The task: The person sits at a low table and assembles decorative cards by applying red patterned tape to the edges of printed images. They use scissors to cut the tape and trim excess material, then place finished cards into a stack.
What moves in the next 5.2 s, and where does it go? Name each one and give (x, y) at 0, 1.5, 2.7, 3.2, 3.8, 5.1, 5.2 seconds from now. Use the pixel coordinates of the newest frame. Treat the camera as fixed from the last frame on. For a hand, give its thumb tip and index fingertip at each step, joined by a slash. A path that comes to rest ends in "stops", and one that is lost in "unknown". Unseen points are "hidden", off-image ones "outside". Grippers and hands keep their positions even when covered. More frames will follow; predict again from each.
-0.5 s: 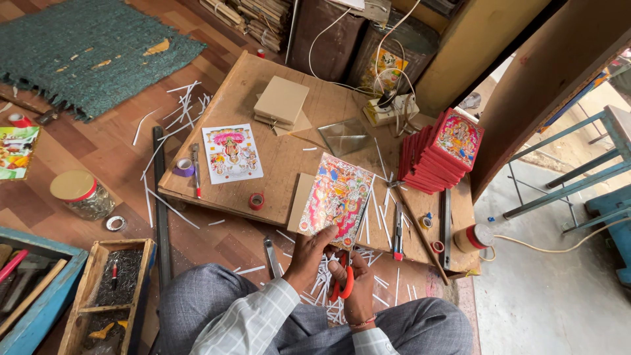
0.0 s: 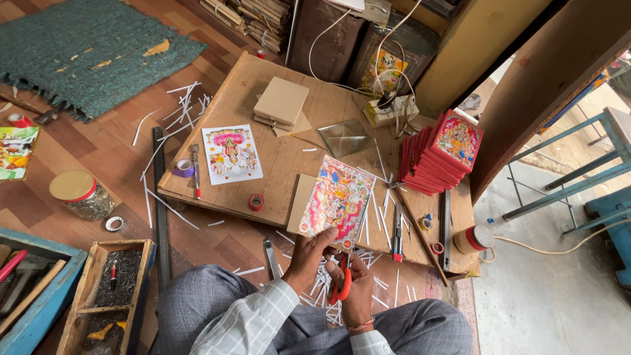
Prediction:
colorful deity print with red background: (337, 202) (303, 192) (317, 207) (316, 207) (316, 207) (316, 202) (316, 202)
orange-handled scissors: (343, 277) (387, 237) (381, 222) stops
left hand: (334, 230)/(338, 235) (291, 212)/(287, 206) (292, 229)/(298, 216) (294, 231)/(296, 218) (295, 231)/(297, 227) (297, 229)/(299, 218) (297, 228)/(299, 217)
right hand: (329, 264)/(331, 256) (370, 239)/(393, 231) (327, 242)/(330, 224) (329, 241)/(329, 227) (331, 244)/(331, 222) (351, 147)/(349, 154) (345, 144)/(346, 151)

